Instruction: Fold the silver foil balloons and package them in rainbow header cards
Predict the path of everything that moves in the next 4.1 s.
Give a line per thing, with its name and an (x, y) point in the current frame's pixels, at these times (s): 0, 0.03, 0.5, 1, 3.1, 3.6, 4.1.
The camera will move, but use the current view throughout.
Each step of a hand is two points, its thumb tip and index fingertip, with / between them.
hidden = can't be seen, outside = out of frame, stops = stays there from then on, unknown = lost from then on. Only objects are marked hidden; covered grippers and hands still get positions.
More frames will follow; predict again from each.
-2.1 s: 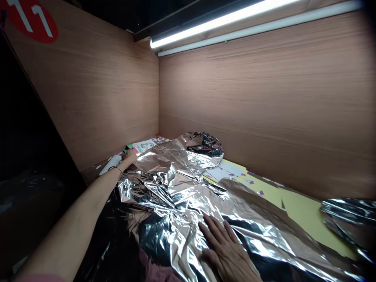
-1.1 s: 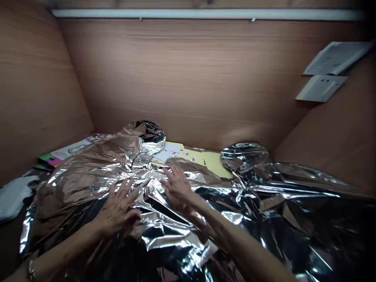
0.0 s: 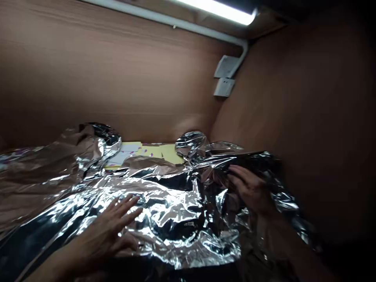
silver foil balloon: (153, 208) (153, 207) (153, 189) (154, 194) hidden (109, 226) (93, 230)
left hand: (133, 241)/(144, 211) (139, 239)/(150, 211) (156, 225)/(168, 212) (160, 218)/(166, 205) unknown
right hand: (232, 176)/(228, 170) (240, 172)/(238, 166) (271, 172)/(273, 175) (253, 155)/(254, 161) unknown

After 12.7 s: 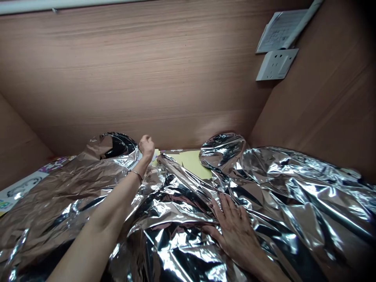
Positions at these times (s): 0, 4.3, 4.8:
silver foil balloon: (173, 215) (112, 279) (142, 257)
left hand: (157, 138)/(157, 137) (173, 252)/(173, 241) outside

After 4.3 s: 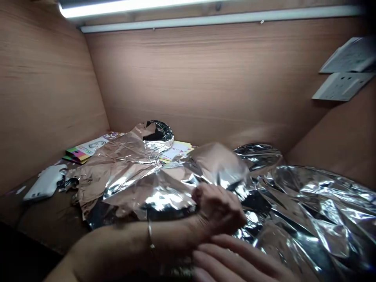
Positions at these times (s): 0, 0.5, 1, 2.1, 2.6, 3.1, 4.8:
silver foil balloon: (185, 192) (185, 202) (178, 211) (191, 213) (194, 207) (194, 209) (187, 220)
left hand: (219, 195)/(216, 192) (239, 251)/(232, 228) (150, 241)/(153, 206) (147, 188)/(157, 186) (205, 156)/(198, 156) (200, 166)/(192, 166) unknown
right hand: (192, 273)/(173, 259) (203, 197)/(199, 186) (163, 188)/(159, 177) (194, 207)/(189, 196) unknown

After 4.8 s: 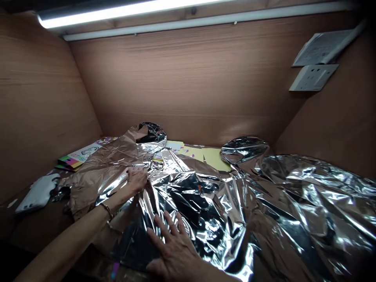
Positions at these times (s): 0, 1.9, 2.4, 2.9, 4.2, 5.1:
silver foil balloon: (179, 215) (165, 210) (158, 215) (152, 214) (152, 236) (154, 202)
right hand: (147, 269)/(146, 230) (170, 232)/(167, 228) (174, 237)/(166, 238) (151, 245)/(146, 239) (152, 254)/(145, 232) (168, 203)/(177, 210)

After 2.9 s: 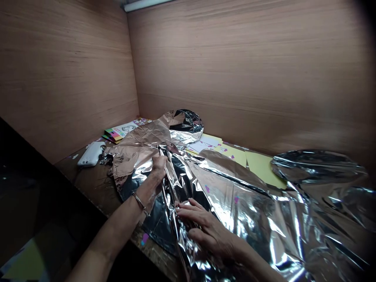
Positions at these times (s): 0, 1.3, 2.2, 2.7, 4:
silver foil balloon: (187, 204) (182, 223) (185, 191) (196, 195) (197, 246)
right hand: (185, 233)/(177, 224) (184, 242)/(176, 217) (202, 198)/(211, 208) (207, 194)/(208, 190) outside/(202, 244)

